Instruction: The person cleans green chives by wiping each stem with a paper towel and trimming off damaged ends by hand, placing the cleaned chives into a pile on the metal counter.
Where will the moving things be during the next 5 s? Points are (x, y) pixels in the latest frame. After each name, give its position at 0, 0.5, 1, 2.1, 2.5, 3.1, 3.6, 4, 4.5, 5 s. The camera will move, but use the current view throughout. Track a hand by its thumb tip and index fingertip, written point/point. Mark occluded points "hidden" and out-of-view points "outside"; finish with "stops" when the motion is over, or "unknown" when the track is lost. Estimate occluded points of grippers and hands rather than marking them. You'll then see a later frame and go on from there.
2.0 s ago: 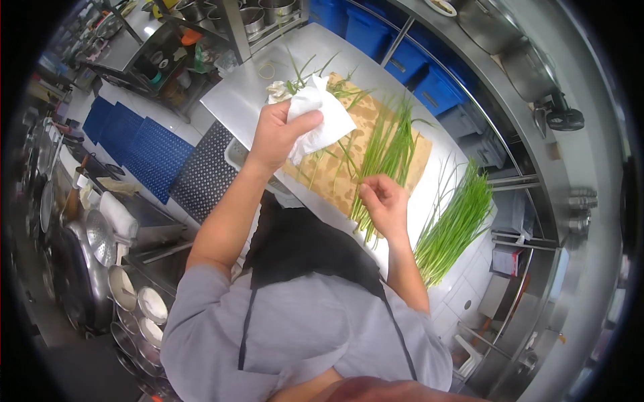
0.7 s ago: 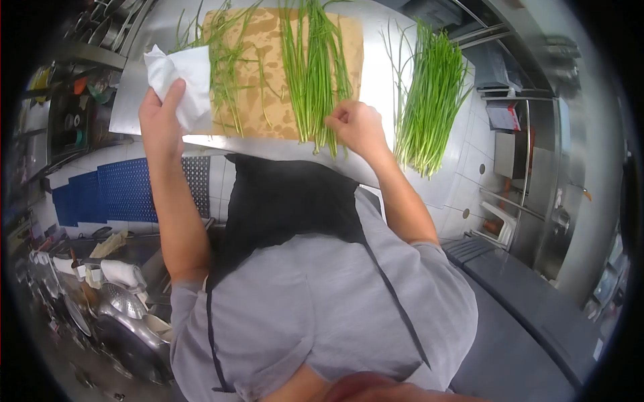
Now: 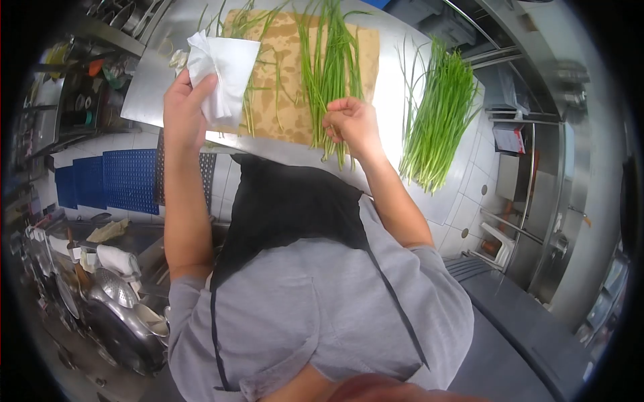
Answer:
white paper towel: (223, 74) (241, 94) (235, 96) (242, 97) (247, 96) (249, 90) (212, 62) (159, 71) (195, 75) (216, 86)
green chive stem: (330, 75) (334, 71) (326, 43) (248, 86) (252, 83) (236, 78) (277, 84) (398, 81) (465, 132) hidden
left hand: (212, 77)/(214, 59) (237, 81)/(239, 73) (224, 87)/(227, 78) (219, 102)/(249, 80) (243, 104)/(261, 89) (253, 89)/(252, 78) (209, 53)/(215, 44) (153, 69)/(159, 57) (191, 67)/(201, 56) (208, 82)/(217, 61)
right hand: (329, 117)/(328, 110) (335, 110)/(334, 106) (333, 60)/(330, 64) (265, 98)/(265, 101) (269, 102)/(270, 104) (284, 122)/(284, 120) (361, 128)/(357, 119) (448, 116)/(443, 108) (446, 159)/(448, 157) (383, 123)/(382, 120)

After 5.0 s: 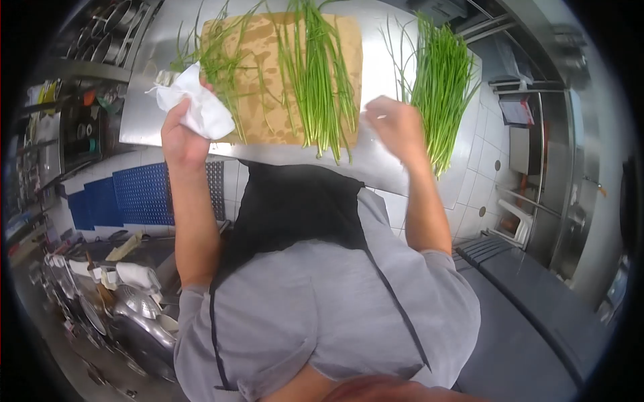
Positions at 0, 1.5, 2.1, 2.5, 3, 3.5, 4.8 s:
white paper towel: (196, 104) (231, 109) (236, 110) (221, 95) (183, 73) (163, 73) (174, 119)
green chive stem: hidden (234, 91) (225, 100) (244, 103) (276, 71) (282, 64) hidden
left hand: (186, 101)/(193, 79) (220, 110)/(240, 95) (238, 111)/(246, 99) (218, 89)/(227, 77) (176, 64)/(183, 52) (152, 71)/(159, 59) (160, 121)/(169, 100)
right hand: (371, 112)/(370, 109) (255, 108)/(254, 103) (255, 118)/(256, 112) (290, 123)/(292, 117) (382, 99)/(382, 98) (366, 77)/(366, 75) (312, 105)/(320, 108)

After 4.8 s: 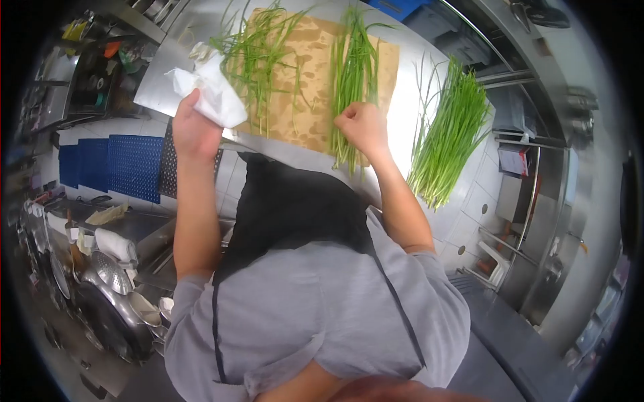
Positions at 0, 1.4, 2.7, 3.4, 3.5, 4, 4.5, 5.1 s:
white paper towel: (209, 92) (292, 118) (310, 153) (311, 154) (307, 150) (314, 152) (313, 145) (300, 109)
green chive stem: hidden (349, 88) (347, 94) (309, 88) (307, 90) (331, 99) (339, 90) (307, 89)
left hand: (197, 90)/(209, 72) (290, 99)/(289, 92) (326, 119)/(335, 126) (323, 128)/(324, 131) (321, 127)/(323, 130) (329, 128)/(330, 132) (312, 124)/(318, 116) (281, 106)/(298, 101)
right hand: (343, 118)/(349, 122) (344, 122)/(348, 113) (355, 88)/(348, 93) (299, 53)/(305, 49) (331, 70)/(335, 71) (341, 135)/(341, 133) (353, 118)/(353, 117) (311, 113)/(310, 114)

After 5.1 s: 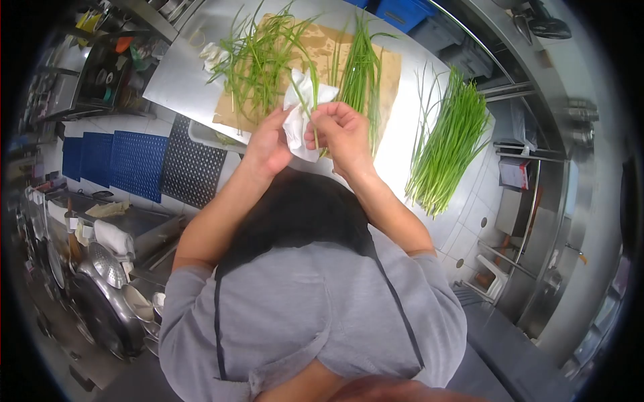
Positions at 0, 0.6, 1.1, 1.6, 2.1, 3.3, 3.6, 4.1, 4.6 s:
white paper towel: (304, 111) (312, 108) (296, 81) (254, 45) (183, 59) (306, 98) (304, 98) (281, 78) (275, 77)
green chive stem: (311, 90) (299, 76) (291, 85) (308, 84) (404, 95) (318, 68) (302, 75) (315, 79) (325, 94)
left hand: (285, 107)/(302, 103) (306, 111)/(314, 108) (287, 72)/(293, 68) (242, 38)/(248, 33) (176, 57)/(184, 49) (291, 90)/(314, 87) (309, 95)/(315, 89) (282, 74)/(291, 65) (278, 74)/(284, 67)
right hand: (314, 113)/(314, 115) (313, 122)/(312, 114) (327, 131)/(329, 131) (393, 148)/(391, 145) (445, 149)/(443, 144) (332, 107)/(331, 107) (329, 122)/(329, 119) (372, 136)/(370, 132) (388, 144)/(386, 139)

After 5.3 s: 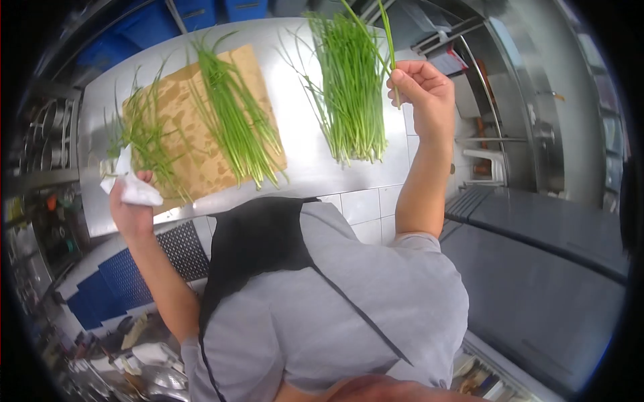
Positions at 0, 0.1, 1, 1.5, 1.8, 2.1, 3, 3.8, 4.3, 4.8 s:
white paper towel: (131, 181) (131, 178) (136, 168) (142, 185) (139, 185) (139, 184) (168, 180) (182, 166) (175, 155) (174, 163)
green chive stem: (382, 32) (392, 44) hidden hidden hidden hidden hidden hidden hidden hidden
green chive stem: hidden hidden hidden hidden hidden hidden (221, 112) (164, 120) (166, 125) (164, 132)
short torn chive tip: hidden hidden (120, 165) (126, 181) (124, 182) (123, 181) (162, 167) (163, 151) (164, 140) (163, 147)
left hand: (117, 180)/(128, 168) (117, 181)/(129, 162) (126, 182)/(129, 157) (134, 197)/(137, 174) (134, 198)/(136, 173) (133, 199)/(135, 175) (164, 186)/(145, 158) (178, 168)/(185, 156) (182, 151)/(183, 155) (185, 165)/(182, 159)
right hand: (394, 73)/(393, 69) (391, 85)/(391, 83) (260, 142)/(260, 138) (235, 167)/(240, 166) (242, 166)/(252, 162) (247, 156)/(249, 148) (236, 134)/(234, 131) (206, 139)/(207, 142) (209, 140)/(209, 139) (205, 130)/(206, 130)

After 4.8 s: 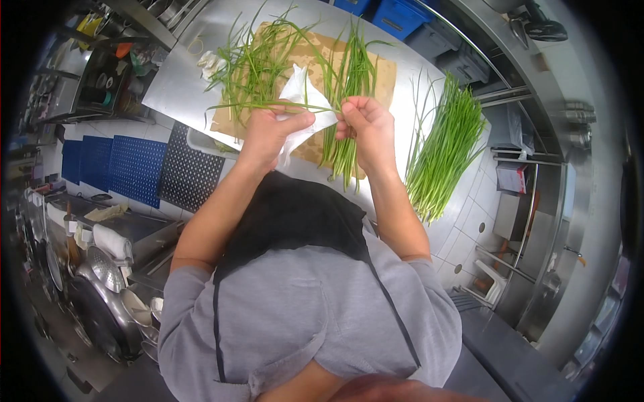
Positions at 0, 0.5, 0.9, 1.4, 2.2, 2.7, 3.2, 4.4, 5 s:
white paper towel: (304, 107) (296, 113) (285, 110) (288, 113) (248, 82) (281, 99) (290, 102) (252, 62) (204, 58)
green chive stem: (314, 76) (318, 55) (298, 72) (276, 90) (326, 57) (282, 79) (280, 84) (297, 94) (324, 105)
short torn chive tip: (306, 87) (294, 93) (290, 97) hidden hidden hidden hidden hidden hidden
left hand: (314, 116)/(312, 110) (298, 116)/(296, 107) (286, 116)/(279, 93) (282, 115)/(292, 102) (234, 79)/(239, 71) (253, 98)/(283, 85) (279, 104)/(295, 99) (243, 55)/(257, 50) (192, 57)/(204, 47)
right hand: (346, 105)/(345, 105) (354, 90)/(351, 86) (317, 103)/(317, 100) (299, 121)/(301, 118) (337, 91)/(339, 86) (303, 110)/(303, 106) (298, 122)/(299, 118) (380, 155)/(377, 147) (408, 154)/(407, 145)

